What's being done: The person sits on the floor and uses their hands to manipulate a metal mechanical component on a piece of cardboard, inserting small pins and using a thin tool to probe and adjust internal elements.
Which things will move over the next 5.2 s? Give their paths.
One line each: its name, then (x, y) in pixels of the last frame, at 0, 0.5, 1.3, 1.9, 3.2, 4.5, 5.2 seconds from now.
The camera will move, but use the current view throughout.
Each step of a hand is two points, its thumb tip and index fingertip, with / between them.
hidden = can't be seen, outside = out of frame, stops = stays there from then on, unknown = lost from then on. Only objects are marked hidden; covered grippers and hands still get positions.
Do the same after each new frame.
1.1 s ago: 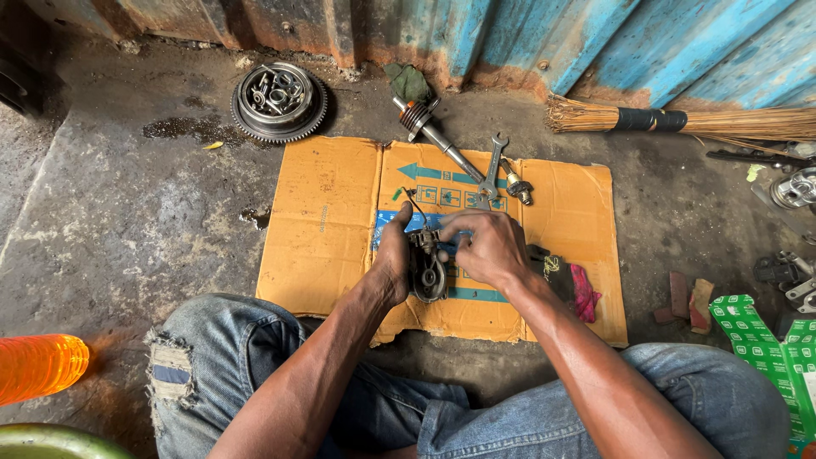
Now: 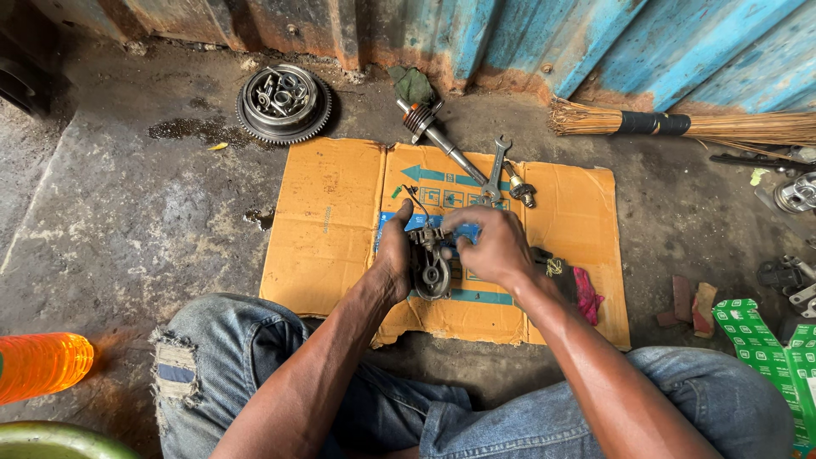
grey metal mechanical housing with green-tipped wire: (430, 265) (427, 265) (425, 265) (424, 264) (438, 269) (442, 267) (418, 252)
left hand: (404, 203)/(445, 235) (399, 201)/(445, 230) (402, 198)/(445, 233) (398, 200)/(441, 230) (441, 230)/(452, 244) (446, 227)/(461, 234) (422, 198)/(448, 232)
right hand: (453, 230)/(439, 223) (451, 235)/(464, 234) (454, 240)/(465, 244) (445, 240)/(459, 232) (460, 223)/(461, 207) (468, 204)/(471, 187) (455, 205)/(450, 195)

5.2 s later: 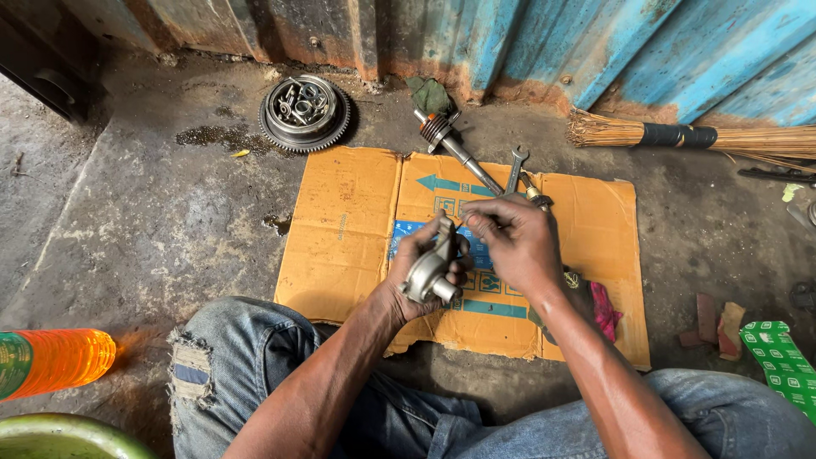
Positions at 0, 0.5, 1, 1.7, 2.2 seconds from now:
grey metal mechanical housing with green-tipped wire: (432, 264) (444, 274) (447, 220) (448, 225) (443, 220)
left hand: (438, 211)/(463, 245) (457, 232)/(474, 257) (465, 236)/(454, 231) (452, 218)/(458, 217) (441, 212)/(456, 214)
right hand: (471, 219)/(466, 209) (467, 240)/(464, 234) (482, 229)/(480, 230) (465, 247)/(453, 241) (466, 241)/(454, 238)

